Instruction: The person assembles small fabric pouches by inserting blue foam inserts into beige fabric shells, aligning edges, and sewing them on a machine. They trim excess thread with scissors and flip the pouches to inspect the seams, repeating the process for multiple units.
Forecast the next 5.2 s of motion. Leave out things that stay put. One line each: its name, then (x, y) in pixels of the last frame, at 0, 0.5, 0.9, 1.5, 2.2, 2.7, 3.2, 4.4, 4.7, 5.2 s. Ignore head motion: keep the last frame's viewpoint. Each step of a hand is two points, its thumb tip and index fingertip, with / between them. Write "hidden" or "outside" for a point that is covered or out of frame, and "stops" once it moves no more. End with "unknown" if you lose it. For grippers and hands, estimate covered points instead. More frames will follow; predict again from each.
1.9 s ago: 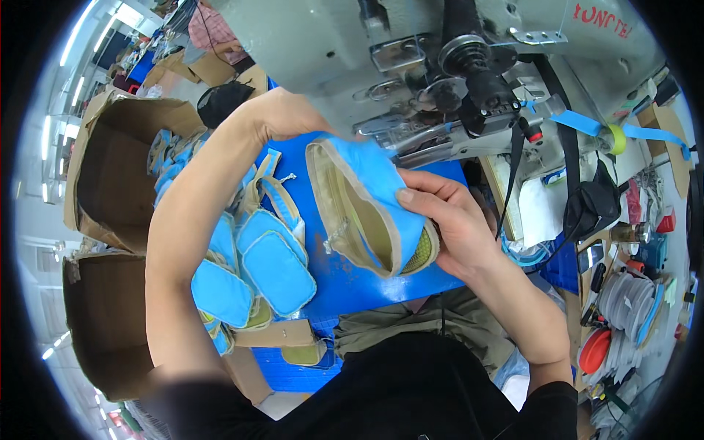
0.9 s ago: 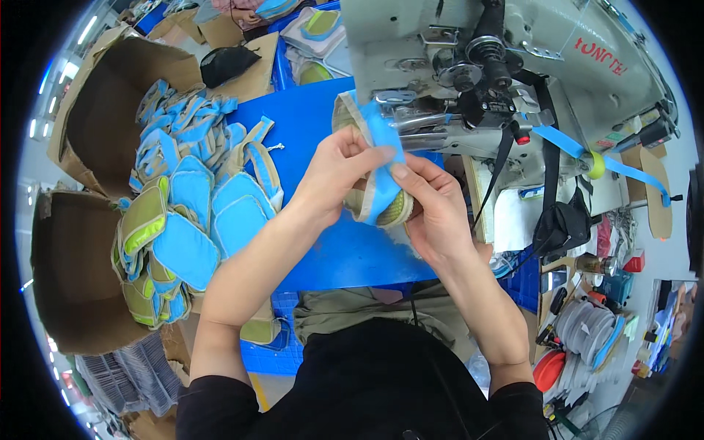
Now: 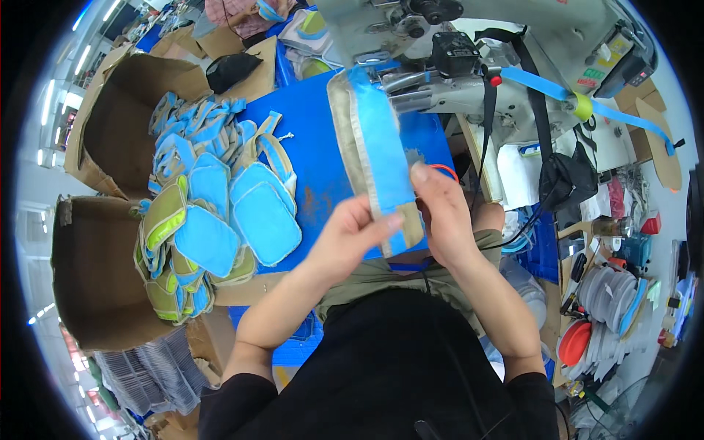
blue and beige fabric pouch: (376, 159) (372, 153) (364, 159) (363, 128) (367, 130) (351, 125) (366, 128) (372, 140) stops
left hand: (394, 208)/(407, 209) (339, 90)/(332, 76) (355, 124)/(354, 114) (371, 130)/(372, 118) (376, 129)/(380, 113) (364, 118)/(356, 100) (368, 136)/(380, 121) (364, 144)/(380, 126) (357, 138)/(380, 115) (361, 136)/(371, 118)
right hand: (409, 176)/(395, 181) (399, 191)/(398, 213) (377, 207)/(391, 227) (375, 139)/(378, 126) (375, 134)/(376, 121) (361, 124)/(379, 116) (367, 132)/(376, 120) (380, 138)/(376, 123) (385, 133)/(379, 121) (385, 133)/(382, 120)

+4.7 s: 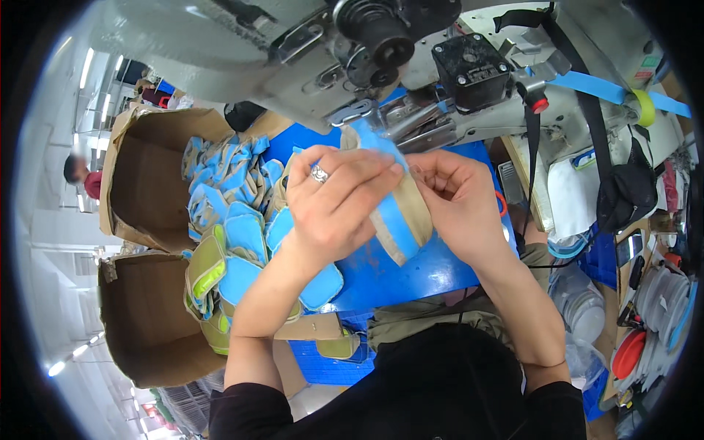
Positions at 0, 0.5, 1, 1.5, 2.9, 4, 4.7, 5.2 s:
blue and beige fabric pouch: (391, 192) (390, 194) (363, 195) (385, 198) (345, 172) (375, 173) (374, 177) (384, 185)
left hand: (371, 197)/(393, 169) (377, 194)/(381, 176) (387, 200)/(360, 174) (392, 206)/(388, 188) (342, 139)/(349, 135) (360, 169)/(376, 152) (385, 163)/(376, 142) (393, 155)/(374, 122)
right hand: (407, 181)/(398, 168) (405, 186)/(400, 168) (394, 198)/(393, 175) (400, 192)/(395, 170) (389, 175)/(386, 160) (396, 165)/(400, 151) (389, 182)/(399, 163) (395, 179)/(398, 153)

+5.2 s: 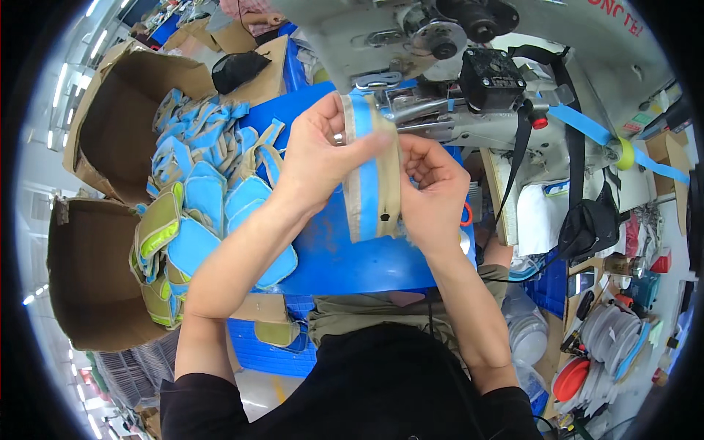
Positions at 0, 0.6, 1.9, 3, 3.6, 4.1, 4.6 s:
left hand: (390, 139)/(378, 105) (394, 131)/(376, 99) (391, 136)/(387, 124) (373, 153)/(377, 134) (351, 133)/(363, 130) (379, 161)/(389, 159) (394, 162)/(397, 161)
right hand: (384, 164)/(391, 141) (396, 162)/(393, 142) (403, 213)/(401, 188) (389, 195)/(404, 187) (404, 204)/(409, 189) (401, 201)/(397, 177) (405, 210)/(402, 192)

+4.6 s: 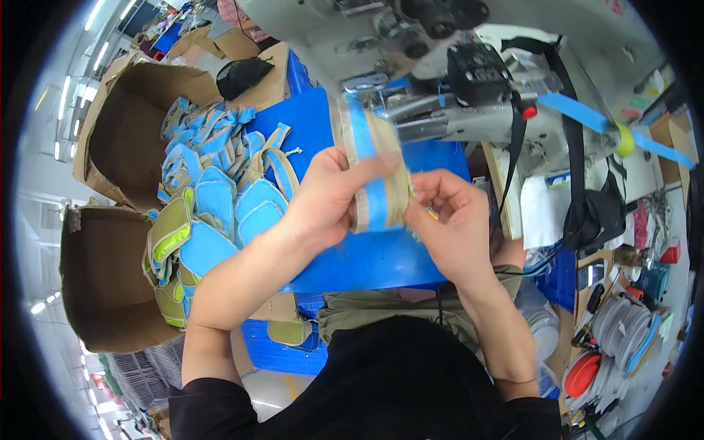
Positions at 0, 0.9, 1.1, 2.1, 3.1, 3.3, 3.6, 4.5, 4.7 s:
blue and beige fabric pouch: (373, 162) (353, 105) (368, 117) (368, 144) (366, 142) (365, 146) (362, 135) (364, 146) (363, 148)
left hand: (390, 159)/(394, 159) (399, 144)/(386, 124) (405, 164)/(385, 145) (369, 150)/(379, 136) (375, 145)/(381, 140) (379, 144)/(382, 140) (380, 137)/(380, 128) (380, 135)/(378, 125) (371, 138)/(367, 116)
right hand: (404, 205)/(401, 188) (419, 159)/(421, 138) (431, 166)/(438, 145) (403, 161)/(394, 148) (393, 170)/(392, 151) (395, 166)/(393, 150) (391, 150)/(392, 138) (386, 164)/(388, 145) (385, 164)/(386, 142)

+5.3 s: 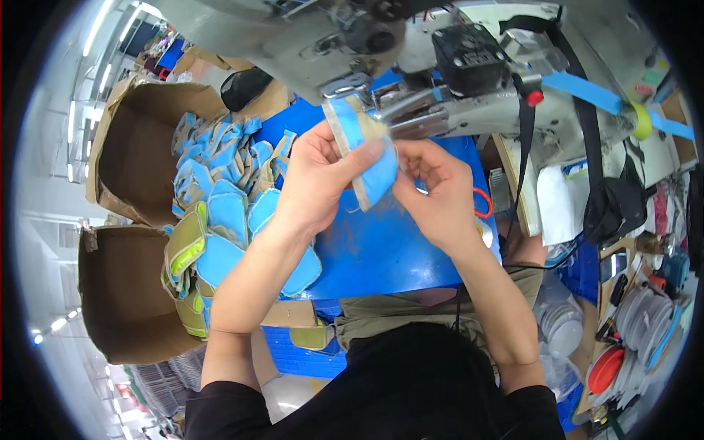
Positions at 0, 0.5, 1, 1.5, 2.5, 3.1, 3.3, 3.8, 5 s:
left hand: (377, 147)/(375, 129) (366, 143)/(370, 131) (376, 136)/(382, 140) (388, 129)/(386, 125) (365, 148)/(382, 148) (373, 147)/(383, 142) (361, 147)/(371, 140) (353, 143)/(364, 135) (368, 154)/(370, 135)
right hand: (390, 175)/(386, 149) (392, 177)/(385, 153) (397, 192)/(393, 170) (404, 183)/(397, 161) (392, 176)/(392, 156) (391, 165)/(392, 145) (389, 165)/(392, 145) (387, 156)/(392, 145) (389, 167)/(386, 153)

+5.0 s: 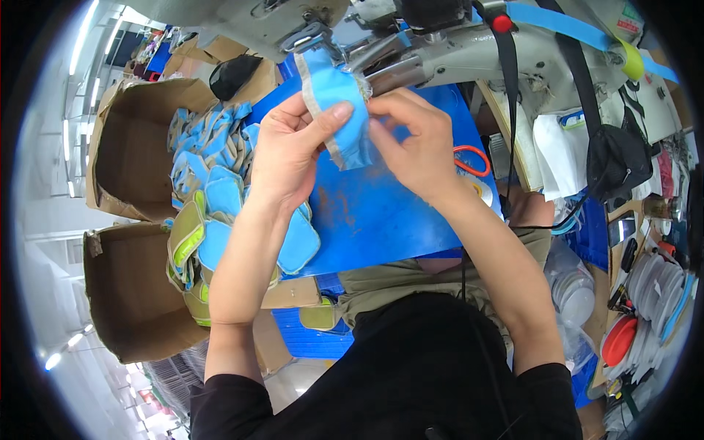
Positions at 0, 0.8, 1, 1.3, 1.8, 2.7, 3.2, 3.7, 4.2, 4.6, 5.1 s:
blue and beige fabric pouch: (337, 109) (335, 109) (333, 110) (341, 106) (348, 124) (345, 138) (352, 137) (354, 136) (361, 130) (356, 130) (358, 141)
left hand: (344, 109)/(346, 92) (349, 105)/(337, 81) (351, 105)/(336, 80) (359, 104)/(343, 77) (353, 91)/(339, 69) (336, 97)/(326, 70) (330, 83)/(329, 69) (318, 59)/(327, 54) (365, 118)/(349, 94) (398, 209)/(397, 179) (326, 72)/(334, 65)
right hand: (370, 123)/(365, 109) (363, 120)/(366, 106) (356, 130)/(363, 111) (362, 130)/(368, 111) (364, 128)/(366, 108) (356, 148)/(368, 120) (362, 132)/(359, 120) (370, 130)/(364, 119) (506, 30)/(495, 51) (355, 105)/(356, 98) (363, 108)/(354, 102)

